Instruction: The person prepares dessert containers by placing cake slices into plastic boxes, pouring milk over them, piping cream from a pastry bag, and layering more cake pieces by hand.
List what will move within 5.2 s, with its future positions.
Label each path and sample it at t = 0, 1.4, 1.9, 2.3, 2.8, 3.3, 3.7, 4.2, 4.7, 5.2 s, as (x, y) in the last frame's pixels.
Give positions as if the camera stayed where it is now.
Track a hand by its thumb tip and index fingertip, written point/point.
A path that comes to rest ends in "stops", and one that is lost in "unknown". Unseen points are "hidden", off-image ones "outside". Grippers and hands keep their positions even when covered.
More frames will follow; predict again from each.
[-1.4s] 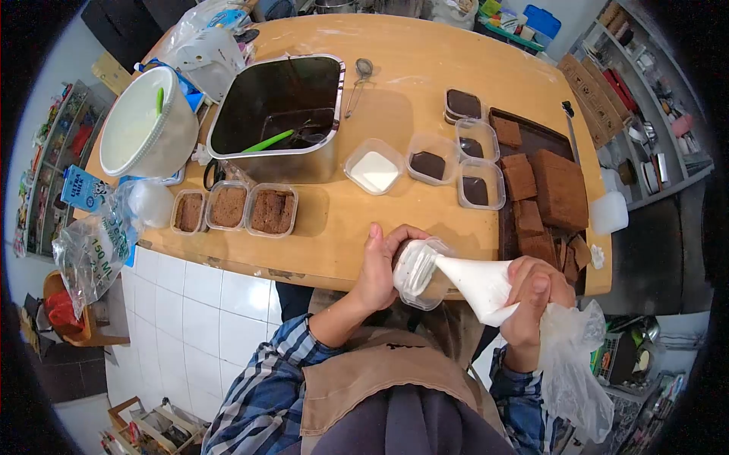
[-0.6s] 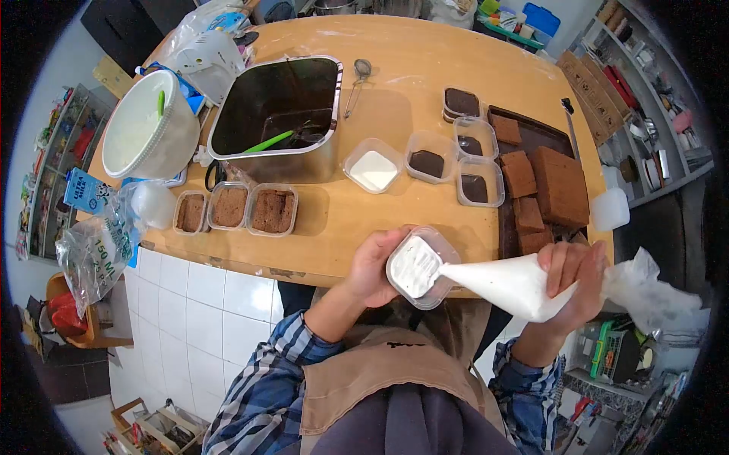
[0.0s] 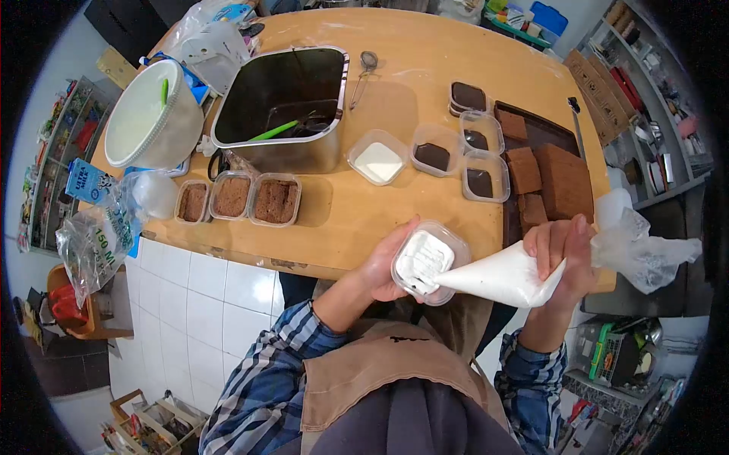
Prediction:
clear plastic dessert box with cream layer: (429, 263) (432, 281) (432, 282) (433, 283) (435, 278) (439, 273) (444, 271) (440, 271) (430, 264) (431, 264)
piping bag of white cream: (518, 276) (489, 302) (485, 295) (492, 293) (492, 290) (501, 286) (512, 286) (509, 286) (491, 297) (488, 297)
left hand: (404, 216)/(445, 234) (411, 219)/(454, 263) (413, 220)/(458, 263) (412, 221)/(457, 262) (410, 219)/(454, 259) (410, 219)/(457, 246) (409, 227)/(455, 238) (403, 229)/(450, 236) (391, 225)/(440, 226) (393, 226)/(440, 226)
right hand: (587, 222)/(567, 252) (521, 272)/(523, 289) (528, 268)/(521, 286) (551, 269)/(530, 290) (547, 271)/(529, 292) (558, 270)/(536, 294) (591, 264)/(570, 296) (587, 271)/(563, 298) (567, 283)/(539, 300) (547, 274)/(532, 300)

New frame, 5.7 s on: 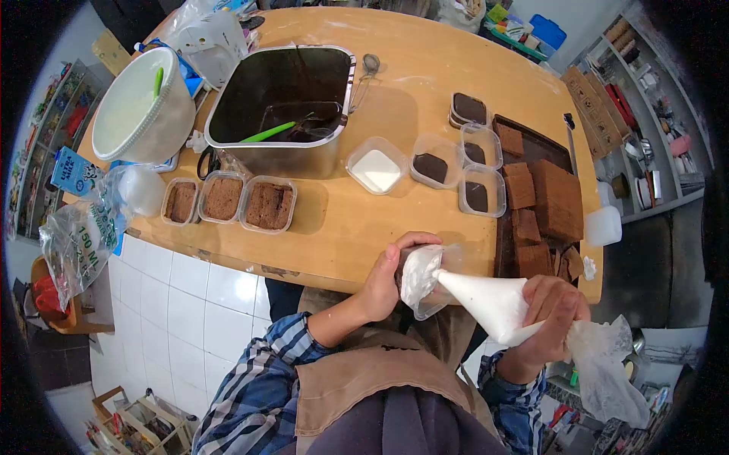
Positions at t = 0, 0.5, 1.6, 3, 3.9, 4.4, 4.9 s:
clear plastic dessert box with cream layer: (429, 280) (434, 285) (433, 281) (351, 252) (359, 248) stops
piping bag of white cream: (503, 307) (503, 302) (504, 307) (606, 308) (598, 272) (606, 285) (511, 272)
left hand: (386, 240)/(438, 242) (395, 249)/(442, 247) (396, 265)/(436, 240) (325, 255)/(349, 226) (329, 240)/(360, 222) stops
right hand: (575, 290)/(548, 319) (567, 289)/(538, 319) (568, 293)/(538, 322) (642, 295)/(626, 315) (618, 285)/(606, 271) (628, 297)/(620, 290) (540, 276)/(512, 284)

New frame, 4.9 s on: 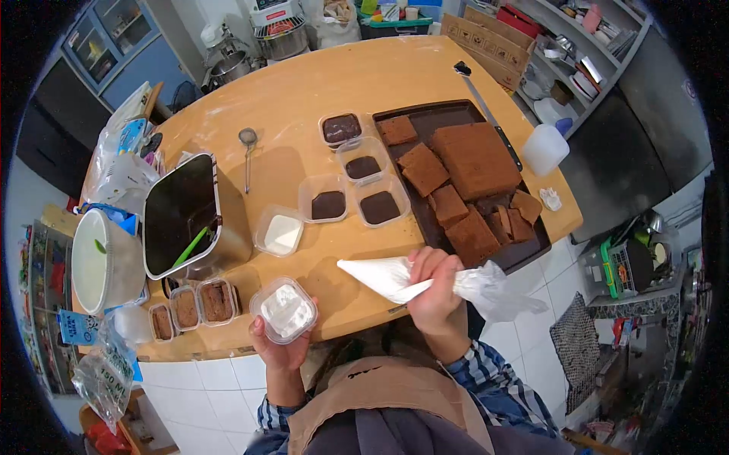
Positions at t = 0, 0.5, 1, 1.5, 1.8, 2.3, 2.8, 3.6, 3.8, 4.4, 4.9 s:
clear plastic dessert box with cream layer: (284, 311) (285, 309) (285, 310) (286, 310) (287, 311) (291, 310) (306, 305) (300, 303) (291, 301) (282, 305) (278, 300)
piping bag of white cream: (401, 280) (387, 296) (379, 284) stops
square chocolate cake slice: (424, 168) (424, 168) (424, 168) (424, 168) (424, 168) (422, 168) (405, 183) (323, 279) (399, 205) (449, 159) (450, 147)
left hand: (251, 317)/(282, 287) (253, 317)/(282, 287) (255, 318)/(283, 286) (257, 318)/(283, 286) (260, 320)/(282, 287) (264, 316)/(287, 290) (261, 307)/(300, 280) (254, 318)/(296, 270) (246, 318)/(282, 278) (240, 312)/(278, 279) (238, 303)/(278, 272)
right hand: (454, 259)/(432, 279) (408, 312)/(416, 301) (391, 309)/(404, 292) (487, 289)/(491, 273) (445, 192)/(438, 168) (444, 172)/(425, 157) (406, 180)/(405, 158) (317, 281)/(318, 252) (403, 208)/(409, 181) (452, 153)/(460, 142) (452, 137)/(458, 129)

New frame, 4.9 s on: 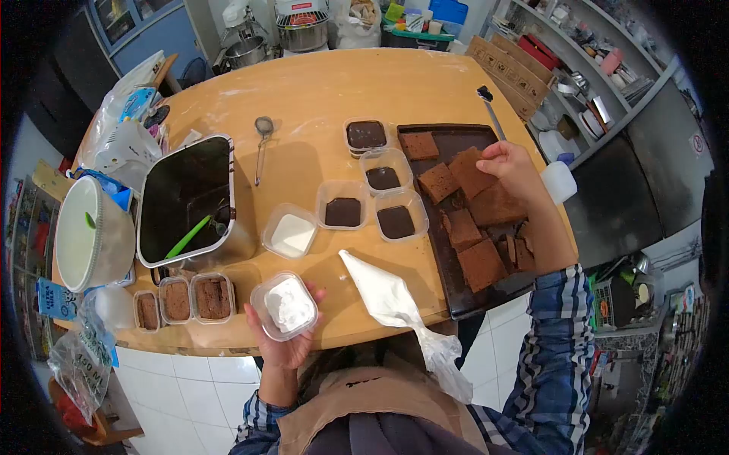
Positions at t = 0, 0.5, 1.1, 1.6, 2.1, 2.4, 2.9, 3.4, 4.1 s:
clear plastic dessert box with cream layer: (285, 306) (285, 306) (286, 305) (291, 308) (307, 301) (310, 307) (313, 307) stops
square chocolate cake slice: (472, 172) (450, 208) stops
square chocolate cake slice: (439, 183) (439, 183) (440, 181) (462, 158) (389, 230) (318, 298) (313, 307) stops
left hand: (241, 304)/(287, 276) (239, 305)/(288, 277) (241, 303)/(289, 278) (245, 307)/(291, 279) (259, 303)/(301, 273) (267, 307)/(300, 276) (266, 315)/(303, 275) (302, 313)/(300, 281) (305, 318)/(303, 278)
right hand: (479, 163)/(485, 156) (462, 173)/(453, 164) (457, 185)/(444, 174) (472, 155)/(473, 147) (414, 221)/(399, 194) (335, 294)/(329, 264) (329, 307)/(323, 275) (331, 307)/(325, 280) (360, 320)/(328, 284)

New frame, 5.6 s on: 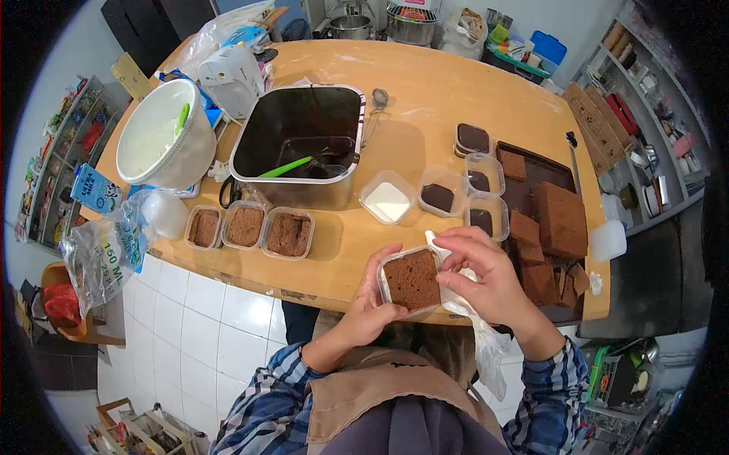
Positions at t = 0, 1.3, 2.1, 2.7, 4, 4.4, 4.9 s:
clear plastic dessert box with cream layer: (410, 281) (414, 290) (414, 287) (417, 285) (425, 296) (423, 300) (414, 296)
square chocolate cake slice: (411, 280) (413, 291) (413, 287) (417, 285) (425, 294) (422, 300) (415, 295)
left hand: (403, 311)/(398, 247) (394, 274)/(411, 260) (386, 259)/(411, 256) (409, 342)/(420, 251) (418, 349)/(438, 248) (415, 352)/(440, 261) (424, 338)/(422, 258)
right hand: (442, 280)/(437, 249) (437, 309)/(439, 264) (436, 308)/(436, 257) (444, 283)/(440, 258) unknown

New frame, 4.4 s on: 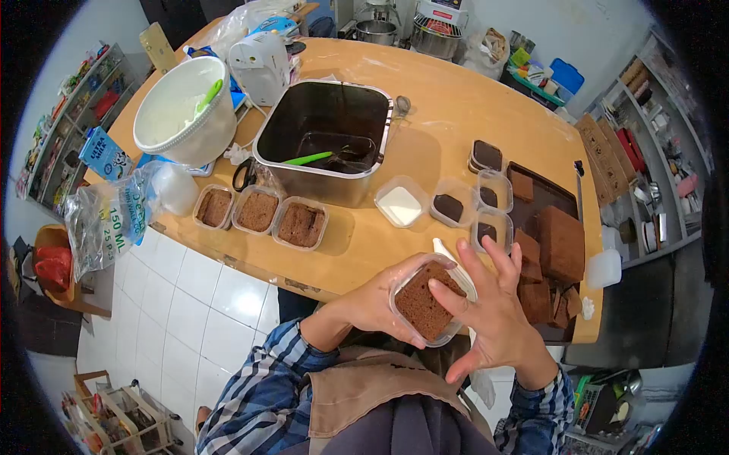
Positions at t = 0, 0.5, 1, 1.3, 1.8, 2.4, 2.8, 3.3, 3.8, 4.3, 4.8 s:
clear plastic dessert box with cream layer: (432, 300) (422, 297) (421, 301) (421, 297) (380, 271) (370, 264) (362, 265) (360, 267) (388, 276) (426, 295) (433, 308)
square chocolate cake slice: (431, 300) (423, 295) (421, 300) (420, 297) (380, 271) (369, 264) (362, 265) (360, 267) (388, 275) (425, 300) (438, 309)
small clear plastic tub of milk: (401, 202) (401, 202) (401, 202) (401, 202) (401, 202) (401, 202) (397, 203) (396, 217) (436, 213) (452, 250) (448, 261)
left hand: (420, 350)/(451, 265) (427, 339)/(433, 261) (430, 329)/(423, 267) (430, 326)/(422, 263) (388, 298)/(371, 241) (387, 288)/(357, 242) (381, 286)/(349, 242) (384, 288)/(350, 245) (405, 302)/(375, 248) (447, 314)/(428, 249) (447, 322)/(432, 246)
right hand: (439, 384)/(435, 287) (497, 312)/(506, 243) (446, 303)/(445, 282) (440, 313)/(443, 277) (405, 269)/(403, 265) (452, 247)/(453, 235) (421, 197)/(426, 194) (423, 208)/(427, 212) (472, 211)/(471, 214) (491, 254)/(495, 249) (487, 264)/(493, 258)

